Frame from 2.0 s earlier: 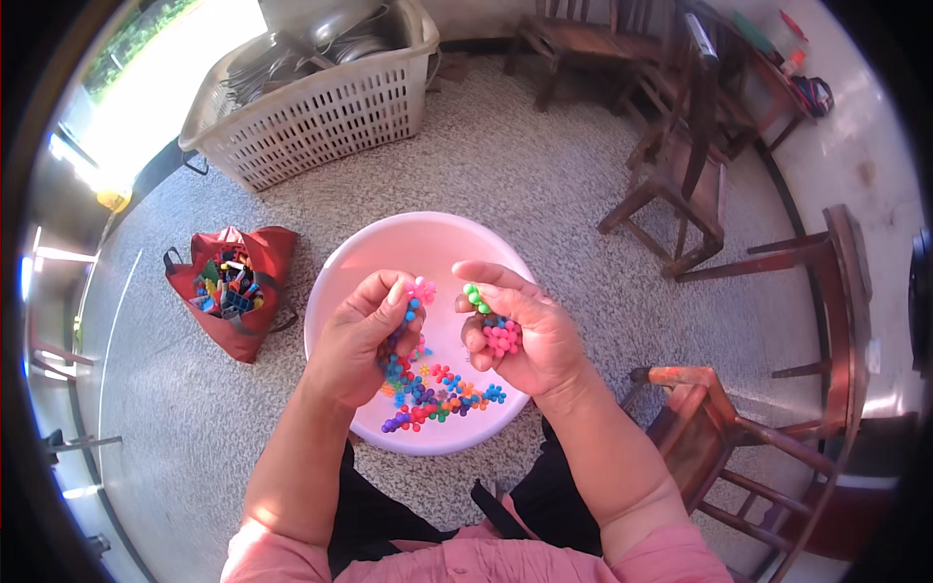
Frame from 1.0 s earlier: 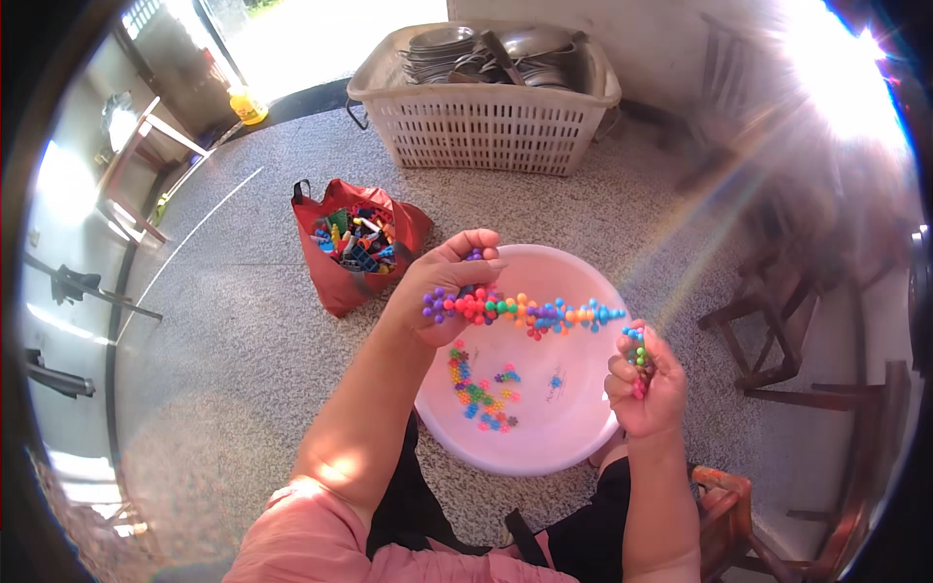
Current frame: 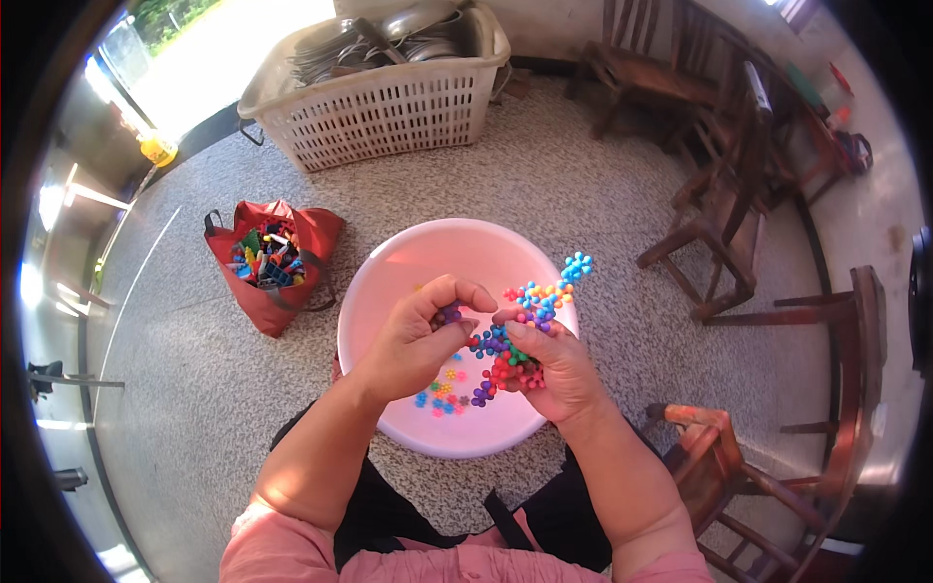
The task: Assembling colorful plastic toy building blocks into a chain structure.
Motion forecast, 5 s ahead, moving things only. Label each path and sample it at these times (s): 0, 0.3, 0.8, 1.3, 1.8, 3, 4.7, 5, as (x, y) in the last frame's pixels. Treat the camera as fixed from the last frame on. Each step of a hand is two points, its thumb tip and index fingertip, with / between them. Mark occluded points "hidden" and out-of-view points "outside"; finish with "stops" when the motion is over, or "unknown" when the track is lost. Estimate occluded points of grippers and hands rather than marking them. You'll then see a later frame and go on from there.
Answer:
multicolored branching chain of flower blocks: (522, 328) (528, 324) (542, 308) (519, 311) (511, 313) (468, 339) (468, 335) (483, 335)
handful of pink, green and blue flower blocks: (525, 364) (539, 357) (565, 346) (547, 354) (552, 347) (568, 328) (540, 332) (544, 330)
small bunch of purple and blue flower blocks: (448, 313) (423, 306) (418, 343) (446, 366) (441, 369) hidden hidden hidden
left hand: (473, 326)/(488, 311) (452, 320)/(468, 301) (436, 285)/(448, 273) (463, 299)/(492, 290) (464, 314)/(483, 288) (468, 322)/(492, 311) (482, 314)/(494, 300) (496, 316)/(507, 318)
right hand: (515, 318)/(508, 314) (528, 318)/(525, 310) (579, 298)/(559, 285) (555, 303)/(526, 290) (571, 285)/(533, 278) (577, 301)/(554, 291) (541, 315)/(527, 304) (527, 326)/(521, 312)

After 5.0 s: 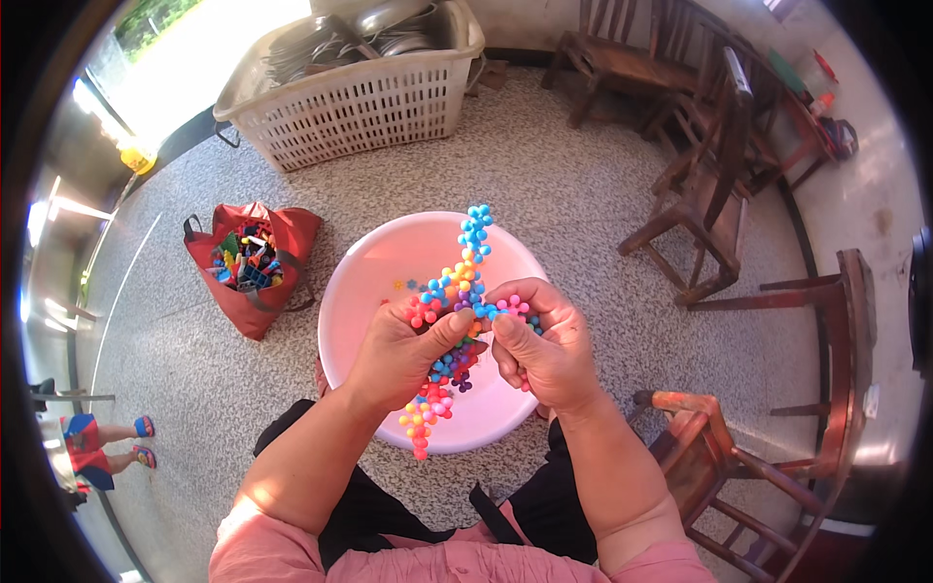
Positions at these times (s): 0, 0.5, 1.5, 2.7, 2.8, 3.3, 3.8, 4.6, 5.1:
multicolored branching chain of flower blocks: (455, 328) (459, 326) (455, 333) (463, 346) (464, 346) (448, 349) (436, 356) (436, 346) (439, 346)
handful of pink, green and blue flower blocks: (516, 321) (521, 319) (510, 313) (547, 316) (549, 317) (538, 329) (546, 337) (515, 334) (518, 329)
left hand: (467, 308)/(479, 310) (468, 310)/(480, 311) (467, 319)/(475, 316) (466, 344)/(475, 310) (464, 348)/(474, 312) (459, 355)/(469, 313) (441, 331)/(460, 323) (447, 313)/(448, 321) (448, 305)/(452, 311)
right hand: (498, 317)/(492, 303) (501, 318)/(497, 304) (481, 322)/(486, 302) (554, 289)/(535, 283) (560, 287)/(537, 283) (543, 311)/(519, 311) (528, 357)/(523, 327) (485, 344)/(491, 306) (491, 339)/(490, 303)

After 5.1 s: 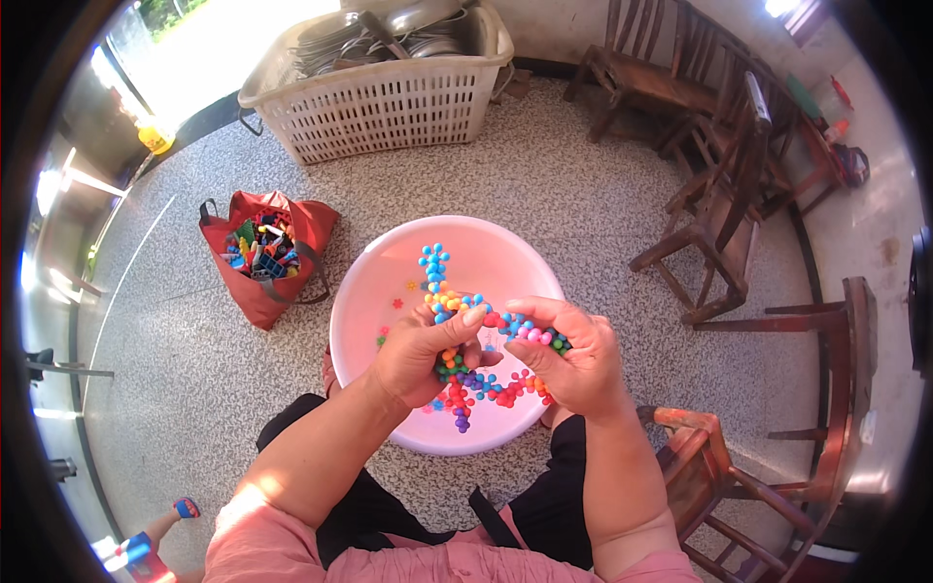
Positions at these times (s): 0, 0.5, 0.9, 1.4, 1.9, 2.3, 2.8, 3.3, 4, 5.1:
multicolored branching chain of flower blocks: (464, 347) (459, 344) (458, 337) (464, 337) (450, 293) (451, 292) (432, 289) (455, 317) (478, 326) (494, 339)
handful of pink, green and blue flower blocks: (542, 335) (531, 328) (545, 321) (566, 312) (518, 337) (482, 354) (518, 363) (567, 334) (590, 361) (602, 369)
small bunch of purple and blue flower blocks: hidden hidden hidden hidden (457, 345) (462, 333) (501, 334) (560, 303) (573, 330) hidden
left hand: (475, 307)/(477, 314) (472, 308)/(470, 314) (466, 320)/(478, 296) (467, 308)/(487, 291) (451, 288)/(456, 269) (447, 289)/(450, 264) (430, 270)/(428, 251) (463, 285)/(474, 273) (480, 336)/(485, 296) (510, 369)/(515, 321)
right hand: (515, 343)/(517, 308) (502, 335)/(506, 294) (513, 327)/(512, 289) (536, 306)/(533, 279) (455, 362)/(457, 341) (463, 346)/(473, 323) (514, 339)/(492, 325) (580, 296)/(550, 299) (594, 319)/(558, 316) (583, 366)/(550, 337)

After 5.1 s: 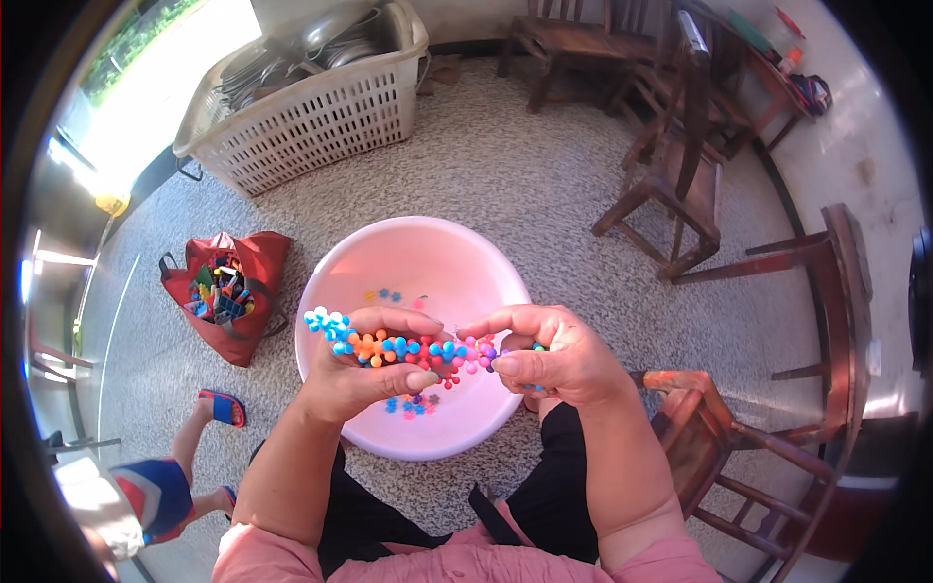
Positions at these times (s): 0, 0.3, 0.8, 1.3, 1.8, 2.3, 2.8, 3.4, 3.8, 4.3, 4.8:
multicolored branching chain of flower blocks: (405, 351) (392, 359) (371, 359) (361, 358) (362, 342) (368, 340) (357, 341) (336, 321) (309, 335) (352, 349) (348, 372)
handful of pink, green and blue flower blocks: (531, 364) (517, 370) (489, 383) (484, 373) (492, 348) (496, 335) (497, 340) (483, 366) (517, 309) (452, 364) (474, 322)
left hand: (429, 380)/(429, 327) (413, 386)/(419, 342) (387, 380)/(391, 344) (369, 371)/(376, 340) (363, 365)/(372, 311) (354, 360)/(378, 296) (306, 314)/(374, 285) (265, 280)/(356, 261) (266, 335)/(346, 279) (289, 389)/(371, 337) (335, 408)/(388, 347)
right hand: (503, 367)/(471, 337) (486, 367)/(456, 346) (452, 354)/(431, 352) (459, 331)/(430, 353) (479, 304)/(445, 311) (494, 275)/(458, 289) (494, 289)/(461, 299) (461, 325)/(445, 311) (529, 253)/(496, 257) (437, 330)/(423, 327) (467, 294)/(444, 283)

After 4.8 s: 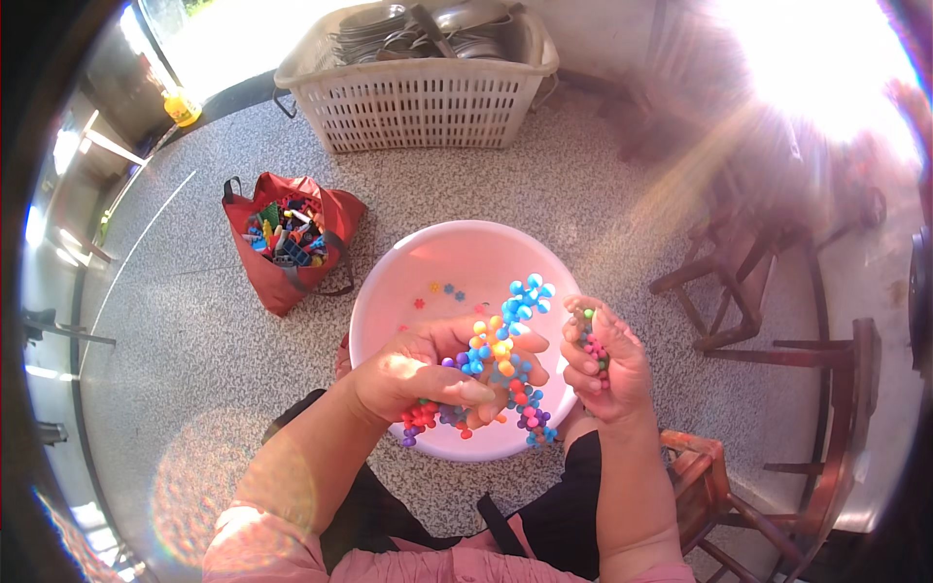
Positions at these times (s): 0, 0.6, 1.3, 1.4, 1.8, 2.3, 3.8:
multicolored branching chain of flower blocks: (493, 361) (514, 356) (521, 366) (517, 364) (518, 390) (520, 394) (530, 379)
handful of pink, green and blue flower blocks: (593, 344) (614, 348) (603, 374) (603, 365) (619, 356) (604, 365) (598, 383)
left hand: (480, 394)/(530, 346) (514, 372)/(537, 329) (529, 388)/(548, 346) (516, 391)/(537, 345) (510, 381)/(541, 357) (510, 383)/(539, 355) (523, 408)/(542, 349)
right hand: (595, 318)/(576, 302) (631, 353)/(608, 332) (610, 390)/(604, 364) (612, 384)/(604, 359) (634, 367)/(619, 341) (614, 372)/(593, 353) (583, 394)/(573, 374)

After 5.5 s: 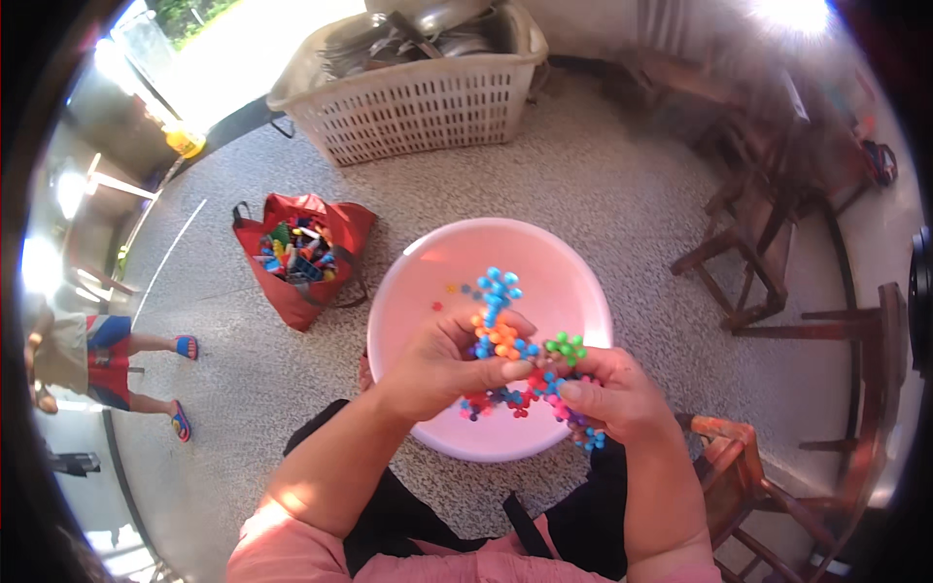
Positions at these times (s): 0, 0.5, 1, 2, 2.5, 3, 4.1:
multicolored branching chain of flower blocks: (513, 364) (548, 348) (584, 327) (548, 375) (526, 362) (544, 369) (546, 369)
handful of pink, green and blue flower blocks: (571, 367) (597, 358) (605, 358) (619, 359) (615, 356) (618, 360) (596, 398)
left hand: (520, 368)/(524, 331) (496, 316)/(521, 298) (462, 343)/(548, 339) (506, 450)/(556, 396) (511, 419)/(537, 392) (516, 416)/(546, 410) (544, 433)/(562, 383)
right hand: (559, 390)/(544, 376) (575, 382)/(567, 359) (630, 352)/(592, 347) (620, 310)/(602, 298) (619, 326)/(590, 314) (631, 351)/(605, 343) (572, 398)/(570, 372)

